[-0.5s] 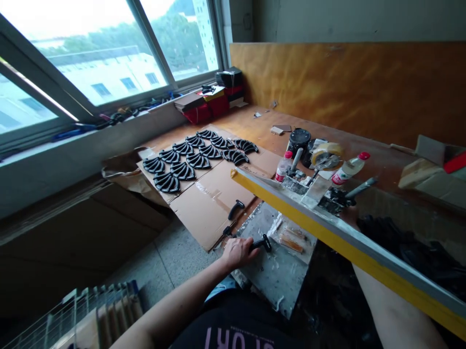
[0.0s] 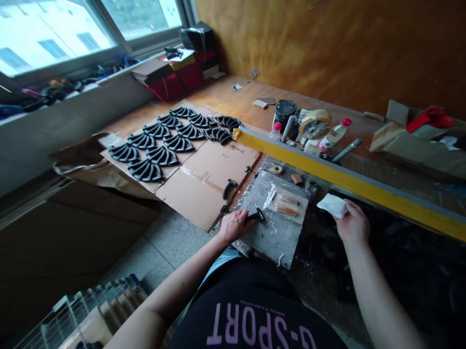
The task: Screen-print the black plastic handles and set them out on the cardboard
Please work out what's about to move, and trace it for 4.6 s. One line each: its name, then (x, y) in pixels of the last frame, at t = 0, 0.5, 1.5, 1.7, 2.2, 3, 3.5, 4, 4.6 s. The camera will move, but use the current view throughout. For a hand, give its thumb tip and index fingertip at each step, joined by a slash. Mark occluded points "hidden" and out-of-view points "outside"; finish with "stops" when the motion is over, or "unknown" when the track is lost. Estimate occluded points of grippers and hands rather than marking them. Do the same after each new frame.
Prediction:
white wiping cloth: (282, 195) (259, 206) (280, 236) (310, 226) (272, 223) (287, 237) (320, 232) (328, 175) (328, 175)
black plastic handle: (254, 215) (250, 217) (256, 215) (254, 216) (258, 220) (267, 214) (275, 222) (323, 241) hidden
black plastic handle: hidden hidden hidden hidden hidden hidden hidden (402, 211) (295, 208)
left hand: (254, 221)/(246, 220) (253, 221)/(247, 220) (254, 221)/(247, 220) (253, 220)/(247, 220) (260, 224)/(258, 224) (266, 220)/(260, 221) (274, 225)/(267, 228) (324, 246)/(321, 236) (267, 212)/(265, 210)

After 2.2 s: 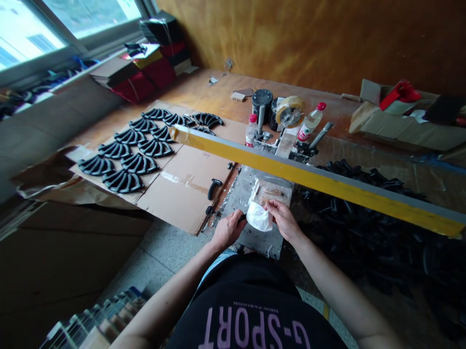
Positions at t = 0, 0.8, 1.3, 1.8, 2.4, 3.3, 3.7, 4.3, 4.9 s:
aluminium screen-printing frame with green mesh: (291, 170) (291, 170) (291, 170) (291, 170) (291, 170) (281, 168) (257, 213) stops
small ink-covered squeegee: (285, 146) (285, 146) (285, 146) (285, 146) (285, 146) (285, 146) (285, 146) (263, 189) (261, 198)
white wiping cloth: (259, 217) (275, 228) (306, 219) (309, 162) (309, 162) (309, 162) hidden hidden hidden
black plastic handle: (242, 217) (250, 209) (259, 216) (307, 228) hidden hidden hidden hidden hidden
black plastic handle: hidden hidden hidden (376, 188) (277, 199) (269, 195) hidden hidden hidden
left hand: (245, 221)/(243, 221) (248, 216)/(244, 218) (257, 220)/(252, 223) (307, 233)/(305, 223) (249, 207)/(249, 206) (220, 146)/(231, 146) (221, 191)/(228, 186) (228, 198)/(231, 190) (228, 197)/(230, 190)
right hand: (266, 203)/(266, 210) (265, 222)/(273, 222) (307, 201)/(309, 199) (381, 197)/(366, 186) (282, 205)/(279, 200) (245, 214)/(246, 203) (305, 196)/(310, 182) (269, 191)/(265, 192) (263, 200)/(260, 200)

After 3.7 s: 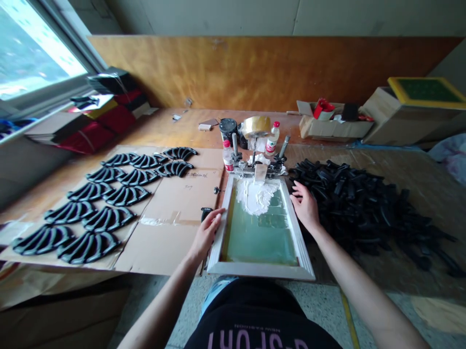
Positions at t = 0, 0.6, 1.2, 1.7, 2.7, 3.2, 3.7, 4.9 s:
aluminium screen-printing frame with green mesh: (259, 223) (256, 220) (257, 222) (259, 208) (265, 175) (265, 175) (265, 196) (256, 220)
small ink-covered squeegee: (260, 174) (255, 201) (258, 209) (259, 162) (259, 162) (259, 162) (259, 162) (257, 183)
black plastic handle: hidden hidden hidden hidden (314, 195) (259, 206) hidden hidden
right hand: (291, 195)/(290, 184) (260, 201)/(258, 203) (259, 211)/(256, 212) unknown

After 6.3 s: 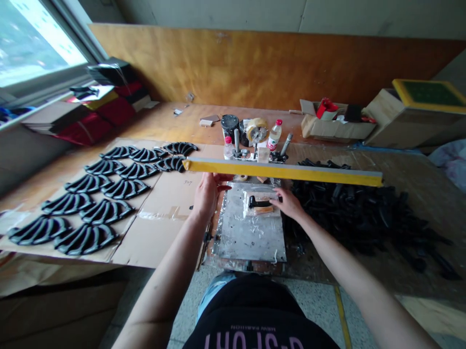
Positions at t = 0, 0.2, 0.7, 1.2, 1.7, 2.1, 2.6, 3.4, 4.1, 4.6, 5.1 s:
aluminium screen-printing frame with green mesh: (271, 170) (272, 173) (272, 173) (272, 173) (264, 211) (256, 218) (256, 217) (271, 171) (268, 172) (268, 172) (271, 182)
small ink-covered squeegee: (263, 154) (263, 154) (263, 154) (263, 154) (263, 154) (260, 181) (255, 198) (264, 157) stops
black plastic handle: (260, 203) (254, 201) (184, 223) (188, 217) stops
black plastic handle: hidden hidden (307, 216) (259, 205) hidden hidden hidden (261, 204) (175, 231) (177, 227) (179, 223)
black plastic handle: hidden hidden hidden hidden hidden hidden hidden hidden (306, 214) (281, 200) (257, 204)
left hand: (210, 169)/(223, 170) (234, 201)/(240, 203) (185, 217)/(187, 230) unknown
right hand: (276, 196)/(276, 190) (257, 210)/(258, 208) (312, 219)/(305, 216) (264, 207)/(260, 203) unknown

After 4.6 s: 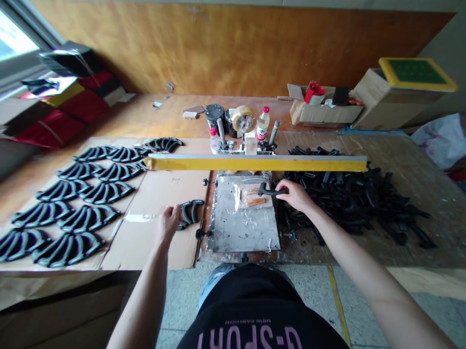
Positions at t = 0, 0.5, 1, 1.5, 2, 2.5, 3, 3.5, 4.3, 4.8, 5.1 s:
aluminium screen-printing frame with green mesh: (255, 162) (256, 174) (247, 209) (247, 211) (247, 212) (259, 168) (251, 167) (251, 167) (253, 203) (249, 209) (248, 210)
small ink-covered squeegee: (250, 146) (250, 146) (249, 165) (249, 196) (244, 168) (250, 151) (250, 151) (250, 151) (250, 151) (246, 183) (250, 196)
black plastic handle: (271, 191) (248, 197) hidden hidden hidden (251, 195) (176, 235) (164, 230) stops
right hand: (279, 196)/(275, 192) (258, 201)/(253, 195) (254, 172)/(250, 160) (255, 198)/(252, 202) (247, 175)/(242, 162) (261, 195)/(258, 187) (268, 208)/(267, 211) (279, 198)/(282, 191) unknown

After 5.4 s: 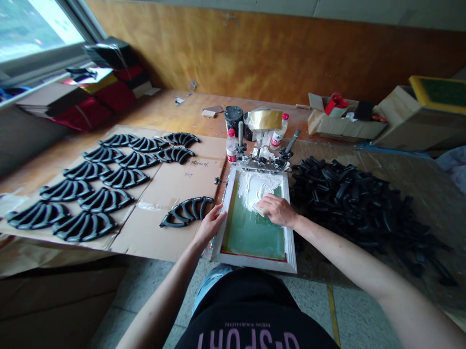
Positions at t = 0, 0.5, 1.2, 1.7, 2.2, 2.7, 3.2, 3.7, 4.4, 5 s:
aluminium screen-printing frame with green mesh: (256, 216) (266, 210) (289, 163) stops
small ink-covered squeegee: (259, 207) (267, 153) stops
black plastic handle: (204, 207) (204, 207) (204, 207) (204, 207) (190, 204) (183, 206) (179, 186) (172, 168) (178, 173) (178, 173)
black plastic handle: (196, 208) (196, 208) (196, 208) (196, 208) (183, 209) (174, 206) (172, 185) (166, 166) (171, 172) (171, 172)
black plastic handle: (187, 211) (187, 211) (187, 211) (187, 211) (173, 215) (163, 207) (161, 183) (158, 165) (165, 172) (165, 172)
black plastic handle: (178, 216) (178, 216) (178, 216) (178, 216) (163, 222) (151, 209) (151, 183) (151, 165) (159, 172) (159, 172)
black plastic handle: (170, 223) (170, 223) (170, 223) (170, 223) (154, 229) (141, 213) (142, 184) (142, 168) (152, 174) (152, 174)
black plastic handle: hidden hidden (259, 199) (189, 226) (202, 202) (200, 200) (194, 205) (191, 209) stops
black plastic handle: hidden hidden hidden hidden hidden hidden hidden hidden (298, 221) (261, 202)
left hand: (226, 212)/(225, 205) (212, 188)/(223, 190) (239, 226)/(245, 233) (180, 222)/(193, 229) (163, 227)/(171, 240) (178, 215)/(170, 210) (181, 195)/(174, 190) (175, 178)/(164, 171) (192, 205)/(181, 198) (202, 195)/(196, 188)
right hand: (262, 206)/(256, 207) (289, 164)/(289, 158) (266, 202)/(263, 200) (192, 221)/(192, 219) (184, 218)/(188, 213) (191, 214)/(191, 211) (189, 217)/(190, 214) (201, 213)/(198, 211) (305, 226)/(297, 217) (272, 205)/(266, 202)

